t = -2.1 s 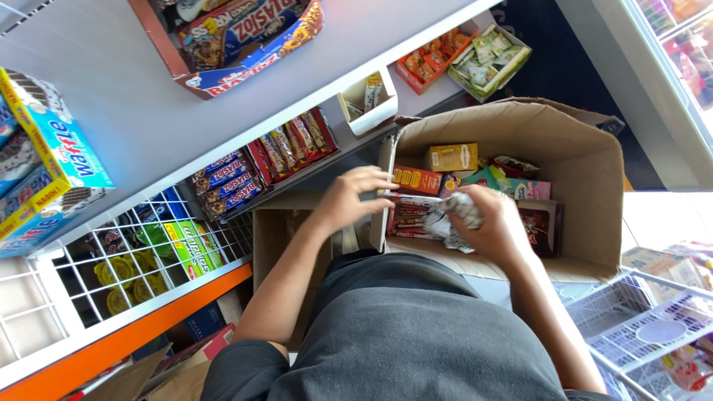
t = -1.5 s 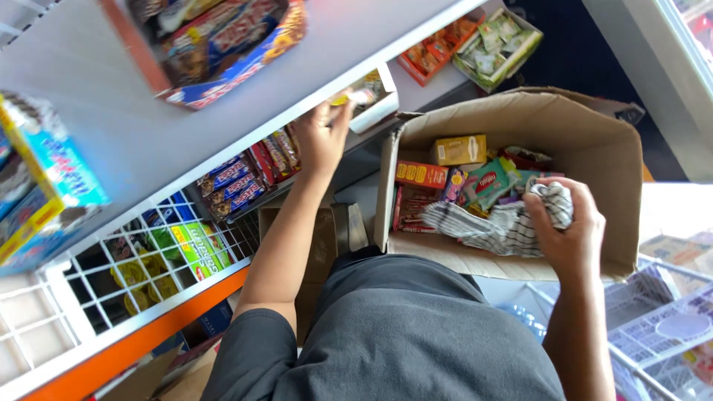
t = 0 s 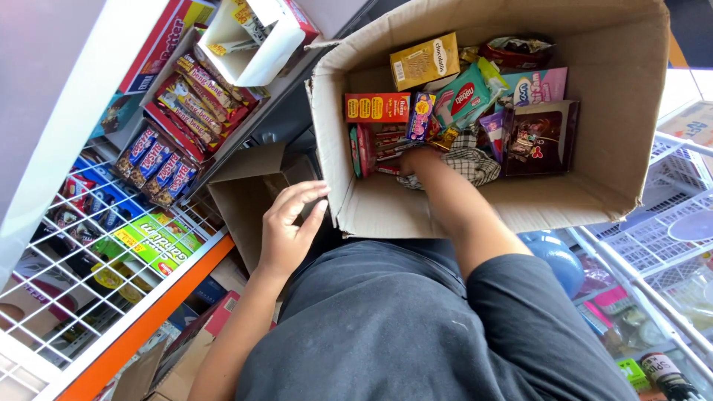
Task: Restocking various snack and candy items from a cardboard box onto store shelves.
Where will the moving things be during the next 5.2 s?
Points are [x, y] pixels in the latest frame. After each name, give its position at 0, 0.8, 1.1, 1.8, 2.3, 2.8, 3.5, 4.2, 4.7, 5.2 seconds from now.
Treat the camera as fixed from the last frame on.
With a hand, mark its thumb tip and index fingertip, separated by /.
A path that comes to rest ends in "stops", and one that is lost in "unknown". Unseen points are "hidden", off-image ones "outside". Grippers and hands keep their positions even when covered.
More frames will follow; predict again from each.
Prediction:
checkered cloth: [468, 165] [449, 220] [476, 247] [377, 254] [416, 283] [381, 251] [394, 260] [429, 257] [449, 188] [472, 165]
white and red snack stick: hidden [411, 184] [397, 209] [342, 235] [353, 252] [375, 218] [226, 186] hidden hidden hidden
left hand: [325, 204]/[326, 192] [346, 199]/[348, 179] [389, 201]/[399, 173] [298, 224]/[320, 213] [287, 253]/[304, 245] [347, 259]/[356, 243] [161, 189]/[165, 174] [278, 47]/[281, 38] [260, 97]/[244, 70] [291, 208]/[290, 194]
right hand: [404, 176]/[406, 161] [426, 207]/[420, 189] [403, 239]/[399, 221] [382, 260]/[371, 224] [419, 256]/[417, 236] [379, 234]/[382, 207] [378, 264]/[386, 240] [424, 254]/[434, 232] [435, 178]/[415, 171] [417, 185]/[414, 172]

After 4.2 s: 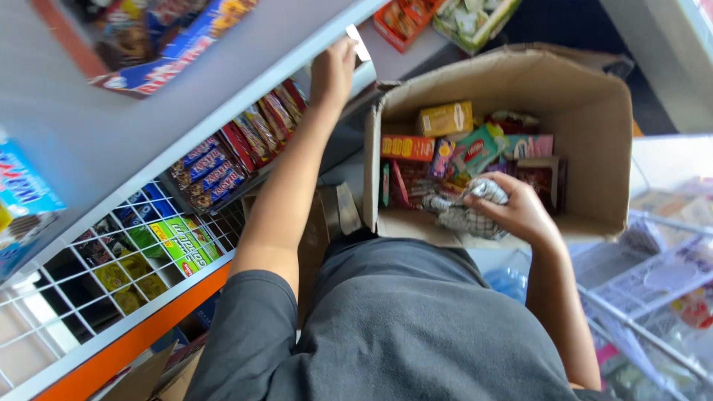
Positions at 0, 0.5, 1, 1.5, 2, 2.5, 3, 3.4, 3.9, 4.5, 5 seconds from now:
checkered cloth: [470, 209] [466, 188] [478, 182] [532, 157] [489, 133] [461, 195] [449, 194] [459, 192] [428, 185] [506, 178] [456, 202]
white and red snack stick: hidden hidden hidden [460, 150] [450, 159] [426, 135] [417, 182] [394, 198] [377, 135] hidden hidden
left hand: [353, 47]/[355, 43] [345, 70]/[341, 46] [367, 147]/[368, 134] [446, 141]/[448, 133] [449, 134]/[461, 125] [394, 122]/[391, 96] [415, 141]/[433, 146] [396, 170]/[426, 166] [335, 134]/[344, 123] [314, 41]/[316, 25] [333, 50]/[335, 40]
right hand: [467, 203]/[473, 189] [455, 178]/[436, 175] [431, 198]/[427, 189] [470, 174]/[474, 157] [468, 139]/[492, 95] [458, 176]/[464, 152] [448, 169]/[452, 128] [450, 177]/[453, 157] [445, 145]/[448, 133] [529, 148]/[532, 138] [442, 181]/[440, 183]

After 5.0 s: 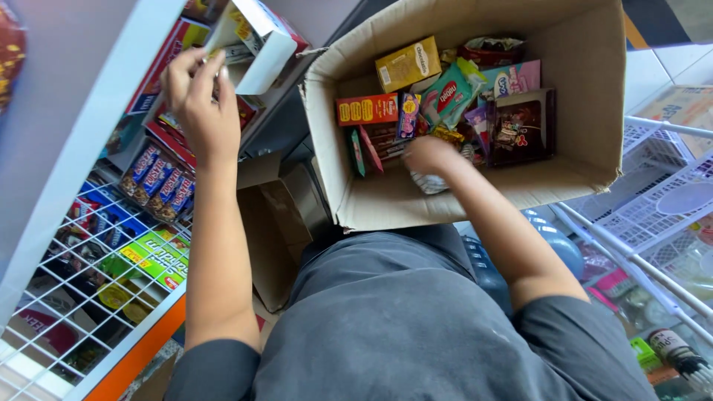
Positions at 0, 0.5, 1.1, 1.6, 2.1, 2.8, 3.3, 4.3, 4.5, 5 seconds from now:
checkered cloth: [430, 180] [444, 157] [450, 154] [478, 203] [453, 253] [398, 273] [372, 268] [399, 249] [423, 237] [352, 241]
white and red snack stick: hidden hidden hidden [410, 175] [391, 202] [344, 230] [300, 211] [226, 121] [220, 103] [317, 185]
left hand: [224, 68]/[221, 56] [270, 194]/[271, 181] [289, 195]/[291, 186] [328, 186]/[324, 164] [341, 167]/[362, 152] [256, 211]/[268, 178] [278, 214]/[280, 173] [218, 117]/[215, 102] [205, 101]/[203, 93] [297, 184]/[303, 174]
right hand: [411, 161]/[410, 162] [389, 170]/[386, 164] [394, 175]/[385, 158] [435, 189]/[428, 174] [438, 221]/[457, 187] [387, 269]/[372, 213] [360, 258]/[357, 239] [412, 244]/[390, 209] [430, 239]/[411, 203] [345, 213]/[346, 172]

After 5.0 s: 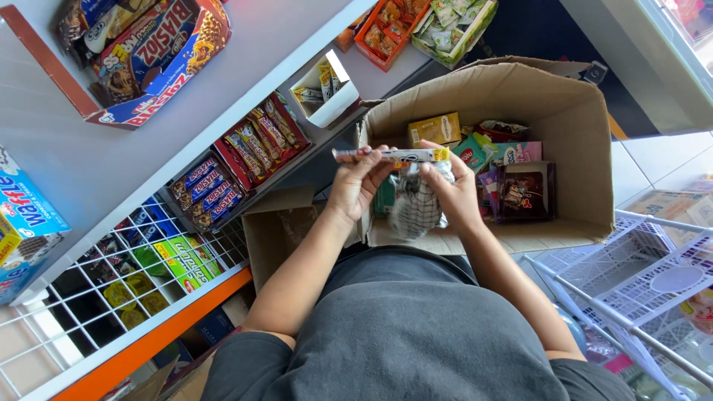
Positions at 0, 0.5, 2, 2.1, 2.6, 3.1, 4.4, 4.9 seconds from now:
checkered cloth: [417, 203] [425, 198] [484, 210] [485, 204] [471, 211] [477, 206] [471, 208] [472, 245]
white and red snack stick: [394, 155] [390, 186] hidden hidden hidden hidden hidden hidden
white and red snack stick: hidden hidden hidden hidden hidden hidden [442, 187] [439, 233]
left hand: [375, 155]/[379, 150] [389, 195]/[393, 174] [388, 150]/[387, 140] [396, 163]/[396, 153] [437, 180]/[439, 171] [429, 181]/[431, 170] [430, 179]/[439, 165] [406, 237]/[417, 230]
right hand: [419, 174]/[423, 146] [396, 194]/[398, 176] [439, 206]/[438, 205] [428, 206]/[425, 193] [426, 196]/[425, 196] [429, 195]/[428, 192] [465, 217]/[465, 178] [466, 259]/[454, 223]

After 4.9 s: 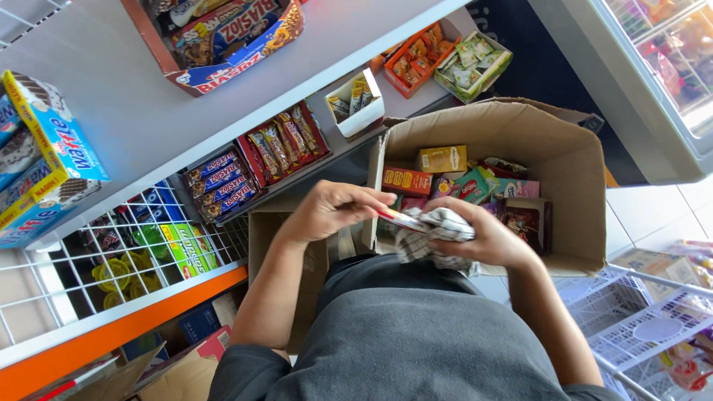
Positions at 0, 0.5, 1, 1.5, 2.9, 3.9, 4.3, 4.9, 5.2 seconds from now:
checkered cloth: [437, 236] [434, 208] [486, 212] [535, 203] [495, 223] [506, 197] [467, 223] [457, 205] [416, 219]
white and red snack stick: [405, 221] [408, 202] [342, 97] [329, 81] hidden hidden hidden hidden hidden
white and red snack stick: hidden hidden hidden hidden hidden [463, 177] [438, 193] [423, 196] [381, 170]
left hand: [374, 221]/[384, 214] [403, 211]/[410, 199] [341, 98]/[336, 89] [341, 89]/[324, 67] [416, 183]/[420, 174] [448, 169]/[455, 162] [411, 172]/[421, 158] [412, 176]/[423, 172] [373, 163]/[386, 156]
right hand: [430, 250]/[422, 214] [422, 221]/[420, 183] [478, 205]/[492, 178] [538, 192]/[557, 180] [420, 205]/[420, 200] [499, 190]/[517, 162] [463, 226]/[463, 191] [451, 217]/[451, 178] [422, 237]/[410, 200]

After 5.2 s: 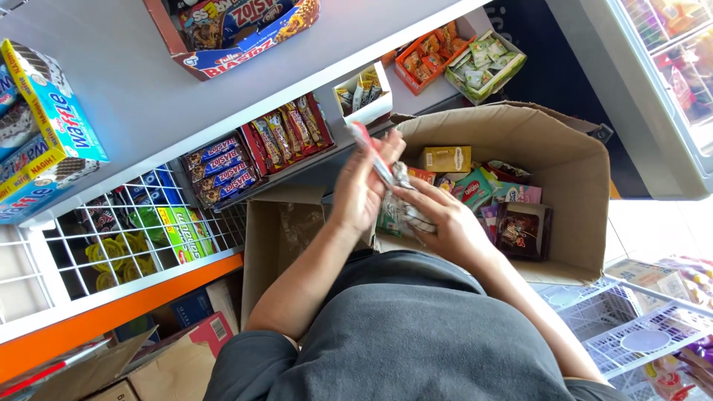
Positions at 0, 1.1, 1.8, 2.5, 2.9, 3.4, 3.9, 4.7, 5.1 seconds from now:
checkered cloth: [405, 207] [511, 215] [504, 219] [512, 231] [495, 202] [441, 226] [482, 232] [471, 212] [438, 202]
white and red snack stick: [374, 156] [355, 106] hidden hidden hidden hidden hidden hidden hidden
white and red snack stick: hidden hidden hidden hidden hidden hidden hidden [455, 188] [418, 178]
purple candy box: [434, 190] [434, 190] [434, 190] [480, 197] [480, 201] [480, 206] [480, 206] hidden hidden
left hand: [366, 149]/[380, 143] [362, 116]/[360, 100] [359, 101]/[354, 74] [393, 165]/[391, 151] [419, 171]/[419, 157] [403, 191]/[402, 179] [410, 191]/[411, 178] [456, 177]/[456, 177] [420, 168]/[423, 163]
right hand: [411, 227]/[401, 188] [528, 187]/[532, 179] [498, 185]/[503, 191] [510, 202]/[519, 213] [502, 186]/[499, 173] [427, 191]/[425, 188] [423, 196]/[425, 195] [454, 207]/[467, 199] [421, 206]/[425, 165]

